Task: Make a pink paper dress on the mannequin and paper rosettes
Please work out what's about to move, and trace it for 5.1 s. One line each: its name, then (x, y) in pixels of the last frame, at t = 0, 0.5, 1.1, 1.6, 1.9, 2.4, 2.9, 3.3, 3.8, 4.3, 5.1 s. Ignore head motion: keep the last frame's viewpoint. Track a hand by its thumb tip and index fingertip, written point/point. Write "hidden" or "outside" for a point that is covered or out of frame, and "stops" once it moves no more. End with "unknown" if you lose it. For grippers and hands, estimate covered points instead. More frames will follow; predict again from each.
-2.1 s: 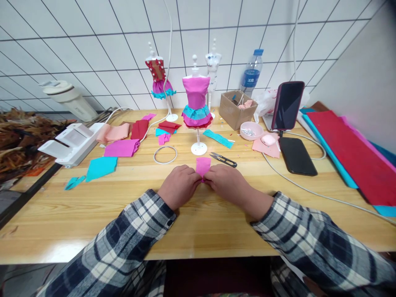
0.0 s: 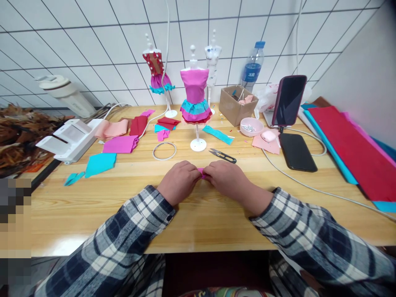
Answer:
left hand: (200, 177)/(202, 178) (201, 176)/(202, 178) (201, 176)/(201, 177) (200, 178)/(199, 179) (201, 178)/(202, 176) (200, 177)/(201, 181) (196, 173)/(199, 174) (202, 178)/(204, 179) (203, 169)/(202, 173) (203, 171)/(204, 173) (202, 173)/(204, 176)
right hand: (206, 175)/(208, 177) (206, 175)/(209, 178) (206, 175)/(209, 178) (207, 175)/(208, 178) (206, 176)/(207, 178) (206, 177)/(205, 179) (237, 158)/(236, 158) (233, 161)/(231, 163) (201, 174)/(201, 175) (201, 172)/(204, 175) (202, 174)/(210, 178)

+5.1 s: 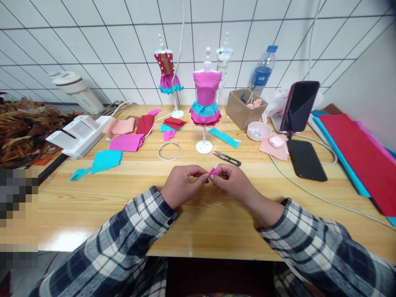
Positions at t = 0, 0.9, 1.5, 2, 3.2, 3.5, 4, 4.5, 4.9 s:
small pink crepe paper piece: (213, 172) (214, 193) (210, 167) (216, 184) (204, 170) (210, 173) stops
left hand: (209, 176)/(210, 179) (209, 188)/(212, 191) (209, 172)/(205, 176) (210, 184)/(213, 185) (206, 168)/(206, 173) (209, 174)/(209, 180) stops
right hand: (208, 177)/(216, 181) (218, 180)/(213, 176) (214, 176)/(213, 179) (213, 180)/(213, 176) (209, 174)/(208, 161) (207, 176)/(208, 172) (208, 179)/(209, 170) (209, 175)/(210, 171) (210, 175)/(208, 173)

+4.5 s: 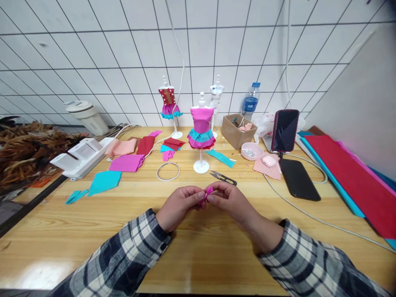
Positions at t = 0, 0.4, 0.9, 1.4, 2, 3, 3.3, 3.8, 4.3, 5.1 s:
small pink crepe paper piece: (207, 194) (207, 195) (206, 194) (210, 199) (205, 185) (203, 197) (201, 189) (199, 176) (207, 173) (211, 181)
black thread snips: (224, 178) (224, 178) (224, 178) (224, 178) (224, 178) (224, 178) (222, 176) (223, 174) (215, 178) (217, 183)
left hand: (207, 194)/(207, 201) (207, 196)/(207, 202) (206, 195)/(207, 201) (208, 201)/(206, 209) (208, 191)/(208, 186) (209, 200)/(212, 196) (203, 190)/(206, 190) (200, 179)/(200, 180) (209, 175)/(208, 178) (212, 183)/(210, 187)
right hand: (206, 198)/(207, 192) (207, 197)/(206, 194) (213, 192)/(205, 193) (207, 202)/(207, 199) (206, 191)/(209, 191) (208, 196)/(206, 195) (216, 185)/(214, 179) (222, 178)/(223, 179) (215, 181)/(212, 183) (215, 187)/(212, 187)

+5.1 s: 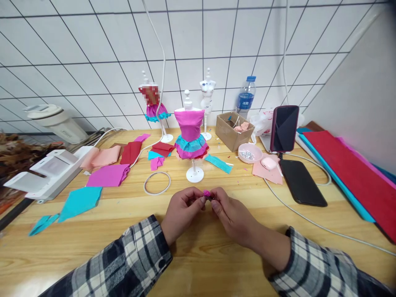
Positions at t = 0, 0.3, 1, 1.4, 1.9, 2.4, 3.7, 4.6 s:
left hand: (208, 198)/(206, 202) (208, 199)/(209, 200) (207, 201)/(209, 200) (208, 200)/(207, 201) (205, 198)/(206, 198) (208, 203)/(208, 204) (207, 204)/(206, 183) (210, 205)/(207, 184)
right hand: (212, 203)/(208, 201) (212, 202)/(208, 200) (210, 202)/(214, 206) (208, 200)/(215, 206) (212, 198)/(214, 206) (210, 202)/(213, 208) (213, 202)/(212, 204) (213, 203)/(211, 186)

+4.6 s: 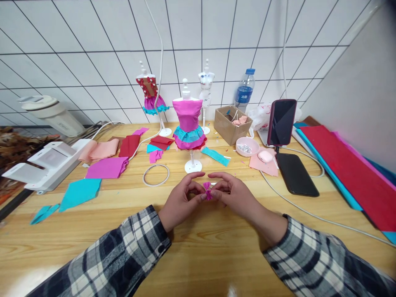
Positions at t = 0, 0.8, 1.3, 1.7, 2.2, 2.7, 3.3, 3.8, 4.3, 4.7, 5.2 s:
small pink crepe paper piece: (208, 191) (210, 198) (207, 196) (208, 198) (209, 198) (208, 194) (207, 196) (208, 195) (210, 202) (205, 196) (204, 198)
left hand: (207, 195)/(204, 175) (210, 192)/(202, 192) (206, 189)/(200, 192) (207, 193)/(199, 189) (204, 191)/(192, 193) (206, 188)/(191, 190) (208, 191)/(207, 193) (211, 199)/(206, 184) (209, 205)/(209, 179) (208, 201)/(206, 179) (209, 200)/(203, 187)
right hand: (210, 192)/(209, 178) (208, 189)/(212, 194) (205, 192)/(208, 192) (206, 194)/(205, 191) (208, 194)/(208, 192) (208, 190)/(211, 189) (207, 194)/(208, 188) (212, 196)/(206, 183) (208, 201)/(208, 199) (210, 197)/(205, 185) (211, 198)/(205, 195)

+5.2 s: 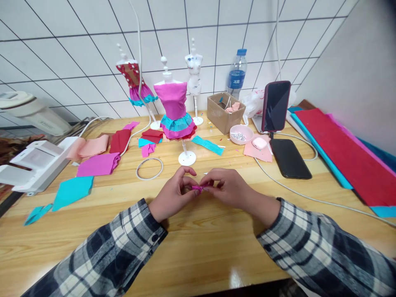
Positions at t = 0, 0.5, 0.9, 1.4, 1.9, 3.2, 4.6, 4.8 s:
small pink crepe paper piece: (198, 188) (198, 185) (202, 184) (195, 173) (200, 180) (193, 178) (195, 168) (192, 174)
narrow pink paper offcut: hidden hidden hidden (202, 186) (202, 186) (202, 186) (213, 197) (220, 195)
left hand: (202, 189)/(196, 177) (204, 195)/(203, 182) (198, 187)/(202, 184) (194, 177)/(196, 176) (198, 186)/(201, 184) (191, 182)/(192, 180) (196, 174)/(199, 174) (194, 181)/(198, 178)
right hand: (205, 188)/(198, 185) (205, 185)/(199, 186) (207, 182)/(200, 185) (208, 183)/(206, 182) (202, 189)/(201, 186) (220, 176)/(206, 161) (205, 179)/(202, 179) (206, 179)/(204, 179)

